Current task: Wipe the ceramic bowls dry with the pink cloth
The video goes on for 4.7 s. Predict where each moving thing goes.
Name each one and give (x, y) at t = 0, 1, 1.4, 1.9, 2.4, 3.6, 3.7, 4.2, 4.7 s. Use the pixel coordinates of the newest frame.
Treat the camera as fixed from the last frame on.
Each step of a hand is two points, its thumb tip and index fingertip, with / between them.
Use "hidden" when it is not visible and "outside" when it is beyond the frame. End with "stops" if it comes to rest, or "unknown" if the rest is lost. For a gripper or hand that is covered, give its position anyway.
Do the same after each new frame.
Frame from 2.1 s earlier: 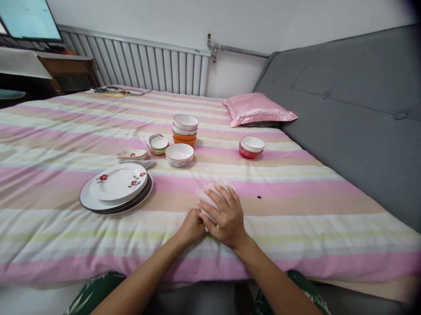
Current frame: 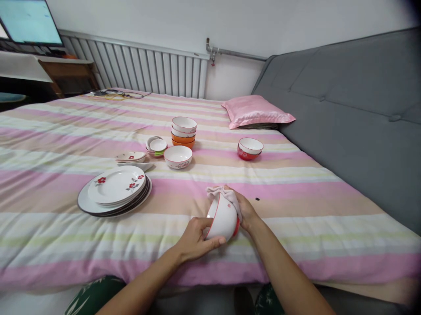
white floral bowl with red rim: (223, 220) (213, 218) (202, 211) (195, 204) (188, 199) (205, 211) (207, 213) (219, 222) (223, 232)
pale pink cloth: (226, 196) (223, 198) (221, 194) (218, 196) (205, 204) (209, 206) (212, 205) (226, 201) (223, 198)
left hand: (227, 238)/(217, 241) (211, 226)/(202, 240) (194, 207)/(200, 217) (178, 194)/(186, 186) (172, 193)/(179, 184) (202, 217)/(204, 236) (216, 235)/(208, 245) (229, 253)/(213, 259) (222, 260)/(218, 269)
right hand: (224, 185)/(213, 189) (220, 189)/(209, 193) (223, 188)/(210, 190) (217, 190)/(210, 188) (203, 207)/(208, 186) (211, 212)/(206, 194) (215, 209)/(210, 192) (227, 194)/(218, 195) (226, 194)/(219, 201)

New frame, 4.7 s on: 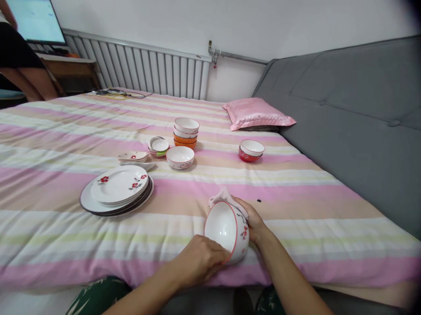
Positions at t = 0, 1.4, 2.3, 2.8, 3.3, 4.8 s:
white floral bowl with red rim: (226, 233) (212, 210) (222, 216) (222, 219) (223, 218) (225, 221)
pale pink cloth: (226, 199) (225, 193) (214, 223) (214, 223) (217, 217) (246, 199)
left hand: (226, 261)/(222, 270) (210, 225)/(194, 193) (221, 240)/(208, 199) (222, 245)/(211, 201) (223, 245)/(211, 201) (225, 251)/(213, 202)
right hand: (229, 194)/(222, 202) (227, 199)/(226, 185) (217, 231)/(220, 234) (215, 212)/(206, 209) (224, 218)/(218, 212) (246, 204)/(248, 193)

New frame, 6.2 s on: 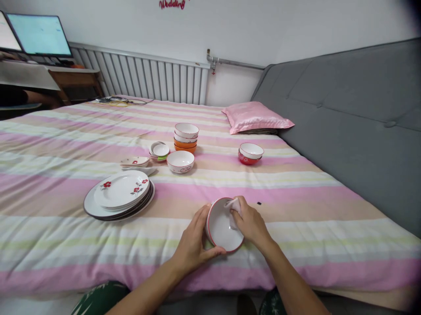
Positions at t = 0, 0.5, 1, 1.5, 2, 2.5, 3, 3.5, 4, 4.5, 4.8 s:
white floral bowl with red rim: (225, 225) (222, 220) (207, 221) (209, 224) (207, 222) stops
pale pink cloth: (234, 209) (235, 204) (214, 224) (222, 213) (225, 212) (223, 219) (222, 215) (225, 214) (222, 221) (225, 217) (226, 213)
left hand: (226, 253)/(213, 207) (221, 244)/(208, 206) (212, 233)/(204, 199) (214, 233)/(209, 204) (209, 222)/(202, 202) (214, 237)/(204, 199) (210, 230)/(205, 201) (206, 226)/(201, 201) (212, 240)/(203, 200) (210, 233)/(205, 205) (210, 232)/(204, 205)
right hand: (235, 210)/(232, 204) (241, 209)/(233, 196) (218, 223)/(208, 219) (232, 220)/(217, 204) (224, 214)/(222, 204) (225, 218)/(216, 208) (225, 218)/(215, 202) (221, 219)/(218, 205) (224, 218)/(217, 208) (225, 216)/(218, 203) (226, 219)/(220, 200)

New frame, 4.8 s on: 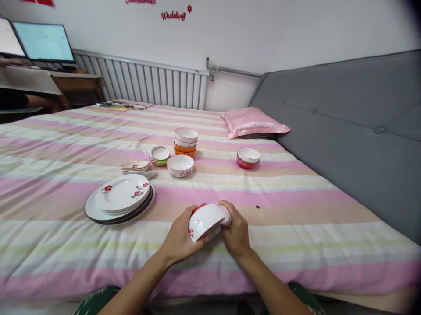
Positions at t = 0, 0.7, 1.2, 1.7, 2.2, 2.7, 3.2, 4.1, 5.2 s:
white floral bowl with red rim: (207, 223) (205, 223) (204, 223) (199, 217) (203, 221) (202, 222) (205, 219) stops
pale pink cloth: (225, 216) (225, 215) (223, 214) (227, 213) (228, 208) (220, 211) (208, 221) (213, 243) hidden
left hand: (210, 235)/(204, 208) (203, 233)/(201, 208) (200, 228)/(198, 207) (194, 212)/(192, 207) (203, 219)/(194, 206) (209, 231)/(198, 203) (210, 232)/(198, 204) (208, 230)/(199, 203) (211, 239)/(199, 205)
right hand: (225, 222)/(219, 203) (223, 222)/(218, 207) (220, 219)/(217, 209) (226, 211)/(232, 201) (228, 210)/(236, 199) (216, 215)/(223, 204) (204, 232)/(203, 210) (211, 231)/(207, 235) (218, 220)/(209, 215)

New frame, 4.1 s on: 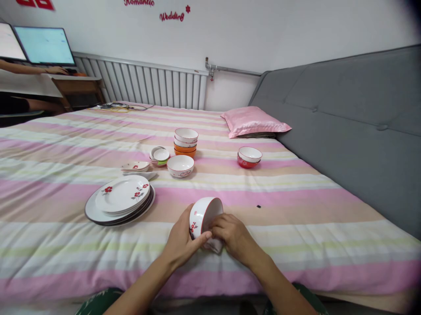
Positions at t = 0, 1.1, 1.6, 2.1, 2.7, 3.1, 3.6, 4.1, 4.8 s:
white floral bowl with red rim: (206, 220) (207, 221) (207, 221) (209, 223) (208, 222) (207, 222) (204, 217) (198, 211) (200, 212)
pale pink cloth: (214, 243) hidden (217, 232) (214, 234) (214, 232) (214, 231) (211, 232) (228, 213) (229, 209)
left hand: (209, 230)/(199, 204) (211, 240)/(199, 206) (209, 236)/(200, 205) (212, 241)/(201, 206) (210, 238)/(199, 206) (208, 236)/(200, 205) (204, 223)/(196, 204) (192, 209)/(191, 207) (192, 213)/(191, 205)
right hand: (211, 232)/(208, 236) (219, 220)/(209, 215) (216, 234)/(206, 227) (222, 219)/(212, 211) (212, 232)/(203, 218) (207, 237)/(199, 231) (217, 235)/(210, 236) (234, 215)/(232, 211) (234, 208)/(232, 205)

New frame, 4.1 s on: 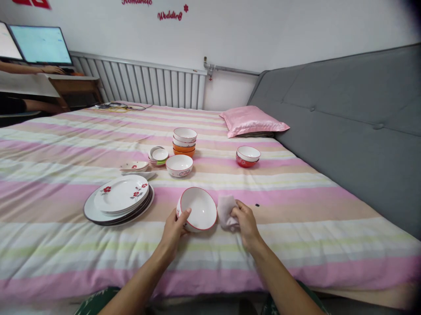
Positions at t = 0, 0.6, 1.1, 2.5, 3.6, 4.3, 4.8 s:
white floral bowl with red rim: (197, 210) (198, 211) (200, 215) (212, 231) (212, 225) stops
pale pink cloth: (227, 212) (228, 208) hidden (225, 209) (240, 207) (239, 210) (241, 218)
left hand: (191, 208)/(190, 206) (191, 212)/(190, 204) (191, 215)/(192, 205) (207, 240)/(209, 208) (203, 227)/(203, 207) stops

